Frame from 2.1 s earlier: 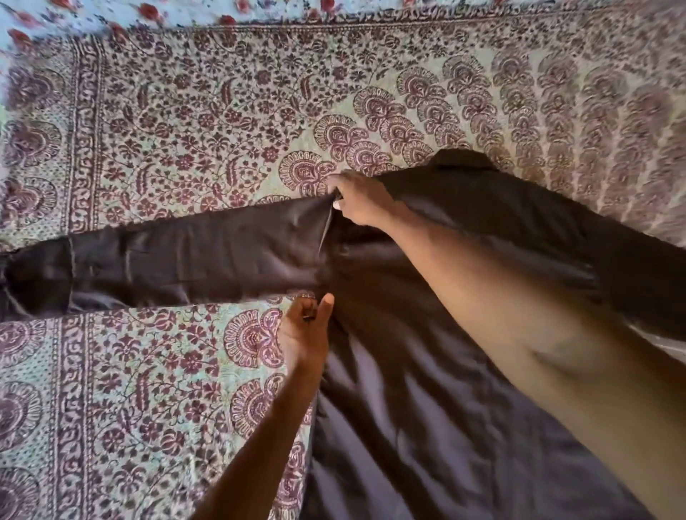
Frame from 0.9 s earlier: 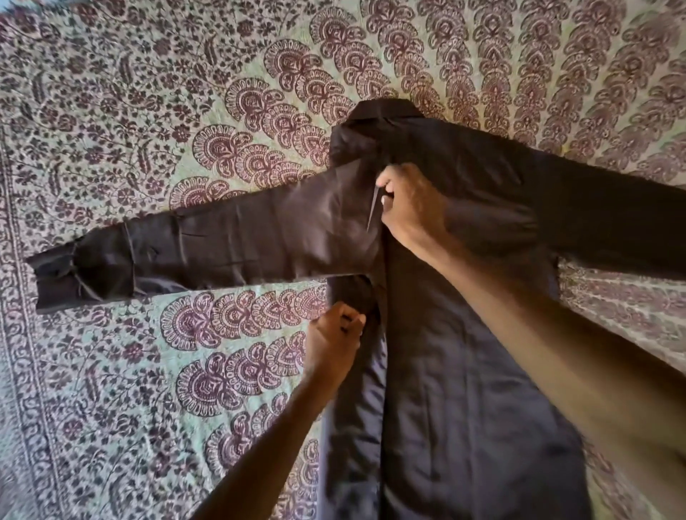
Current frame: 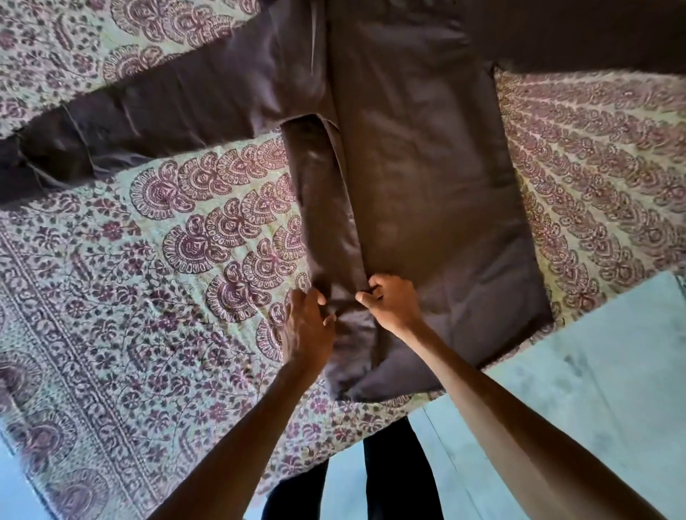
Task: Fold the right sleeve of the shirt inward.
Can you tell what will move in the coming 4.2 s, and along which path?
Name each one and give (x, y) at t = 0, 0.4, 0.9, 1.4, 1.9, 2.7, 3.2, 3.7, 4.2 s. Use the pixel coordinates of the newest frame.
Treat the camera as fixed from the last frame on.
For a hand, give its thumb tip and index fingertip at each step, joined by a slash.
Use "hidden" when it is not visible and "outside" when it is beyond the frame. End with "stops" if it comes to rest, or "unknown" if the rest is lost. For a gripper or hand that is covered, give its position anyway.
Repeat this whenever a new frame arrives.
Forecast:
dark brown long-sleeved shirt: (407, 177) (408, 182) (409, 183) (411, 181) (409, 170) (379, 153) (381, 178) (384, 193) (414, 188)
left hand: (330, 317)/(321, 303) (349, 351)/(336, 286) (339, 340)/(323, 333) (347, 393)/(335, 394) (247, 216)/(244, 202) (206, 202)/(209, 199) (182, 235)/(178, 226) (287, 287)/(294, 276) (368, 334)/(370, 335)
right hand: (357, 295)/(370, 299) (371, 326)/(383, 325) (382, 356)/(398, 360) (379, 354)/(396, 345) (314, 215)/(320, 220) (223, 167)/(223, 171) (213, 214)/(218, 209) (315, 222)/(314, 212) (391, 288)/(390, 285)

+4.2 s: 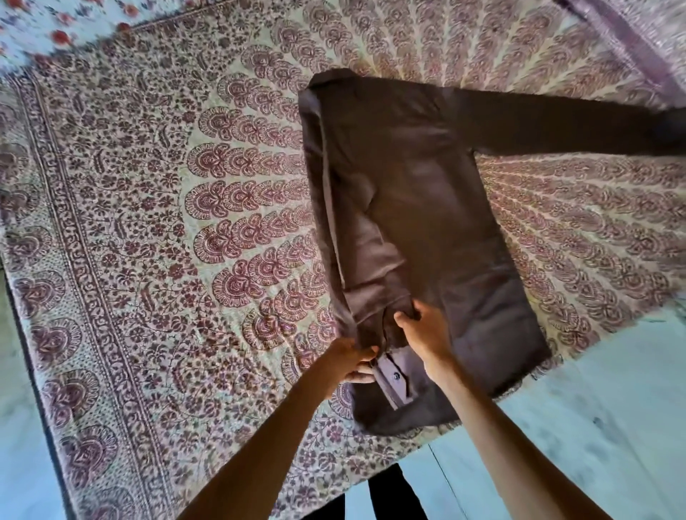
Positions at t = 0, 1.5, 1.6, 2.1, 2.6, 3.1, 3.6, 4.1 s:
dark brown long-sleeved shirt: (413, 236) (404, 245) (400, 238) (400, 226) (399, 226) (394, 225) (393, 227) (400, 219)
left hand: (378, 354)/(380, 354) (330, 183)/(317, 188) (327, 158)/(317, 166) (316, 113)/(297, 105) (295, 122)/(302, 107) (297, 118)/(293, 89) (300, 116)/(295, 101) (329, 205)/(315, 203)
right hand: (398, 315)/(397, 314) (364, 184)/(365, 192) (363, 177)/(365, 184) (390, 165)/(386, 183) (393, 162)/(395, 180) (381, 164)/(388, 175) (380, 162)/(388, 170) (374, 201)/(385, 206)

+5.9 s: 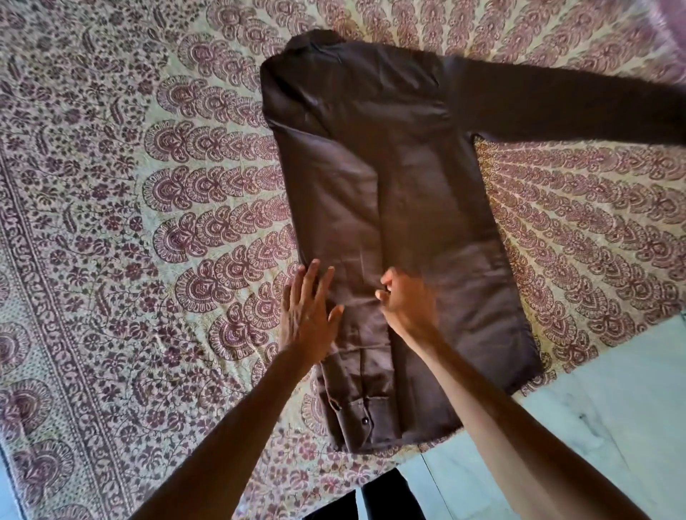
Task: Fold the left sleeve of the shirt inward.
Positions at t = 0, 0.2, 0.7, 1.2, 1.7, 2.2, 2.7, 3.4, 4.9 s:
dark brown long-sleeved shirt: (397, 231) (404, 227) (377, 221) (380, 209) (382, 208) (380, 202) (381, 197) (384, 196) (382, 209)
left hand: (340, 306)/(327, 268) (334, 243)/(323, 207) (260, 128)/(268, 87) (258, 73)/(270, 71) (278, 66)/(268, 73) (263, 68)/(262, 64) (278, 76)/(270, 90) (276, 83)/(269, 90) (260, 62)/(251, 62)
right hand: (381, 291)/(385, 281) (360, 219)/(355, 189) (341, 157)/(339, 144) (314, 118)/(318, 121) (319, 102)/(324, 103) (295, 143)/(297, 113) (293, 154)/(299, 122) (291, 175)/(293, 145) (321, 95)/(331, 105)

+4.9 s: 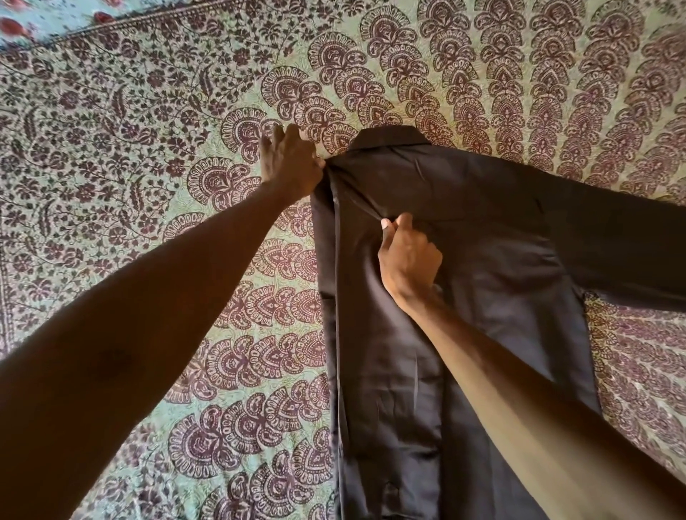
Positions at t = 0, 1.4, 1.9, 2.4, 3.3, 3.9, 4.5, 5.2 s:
dark brown long-sleeved shirt: (450, 381) (453, 388) (466, 395) (471, 411) (467, 405) (464, 395) stops
left hand: (319, 159)/(307, 154) (339, 230)/(333, 222) (334, 336)/(313, 316) (350, 446)/(338, 424) outside outside (390, 423)/(397, 385) (414, 296)/(406, 243)
right hand: (392, 218)/(401, 227) (409, 236)/(424, 249) (360, 390)/(375, 345) (382, 442)/(399, 396) outside outside (403, 490)/(413, 443) (403, 418)/(414, 368)

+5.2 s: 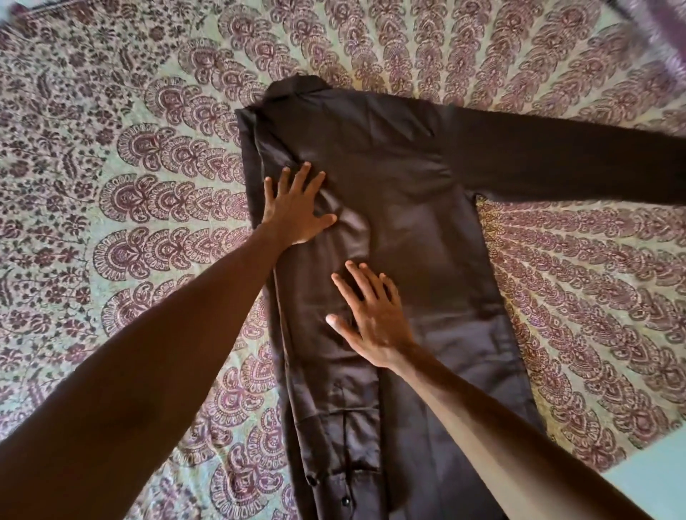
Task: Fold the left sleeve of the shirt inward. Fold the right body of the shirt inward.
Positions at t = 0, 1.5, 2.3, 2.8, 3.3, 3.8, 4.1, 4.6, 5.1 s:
dark brown long-sleeved shirt: (386, 295) (341, 287) (341, 295) (352, 315) (357, 325) (357, 326) (361, 315) (346, 312) (351, 294)
left hand: (333, 218)/(320, 173) (328, 102)/(329, 100) (357, 352)/(380, 337) (347, 427)/(371, 412) (374, 451)/(369, 422) (385, 461)/(365, 440) (388, 465)/(373, 447) (378, 348)/(375, 337) (442, 224)/(448, 212)
right hand: (331, 316)/(339, 276) (344, 230)/(356, 218) (426, 461)/(429, 443) outside/(408, 501) outside outside outside (456, 358)/(449, 351) (544, 228)/(553, 205)

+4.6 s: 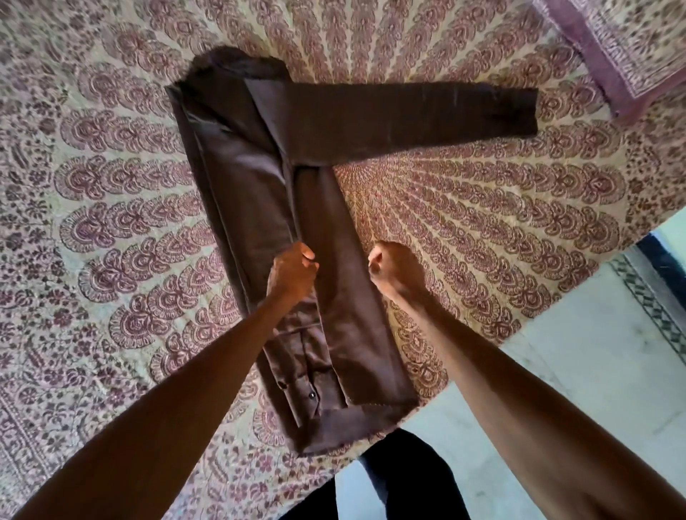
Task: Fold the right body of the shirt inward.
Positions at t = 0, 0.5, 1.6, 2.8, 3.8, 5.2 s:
dark brown long-sleeved shirt: (284, 241) (286, 227) (299, 235) (287, 234) (290, 243) (277, 205)
left hand: (315, 267)/(312, 259) (353, 160)/(358, 150) (247, 153)/(232, 131) (290, 242)/(279, 243) (279, 189)/(270, 155) (185, 97)/(182, 83)
right hand: (376, 263)/(371, 260) (440, 153)/(444, 134) (369, 277)/(372, 273) (369, 330)/(380, 325) (314, 180)/(320, 183) (251, 94)/(256, 58)

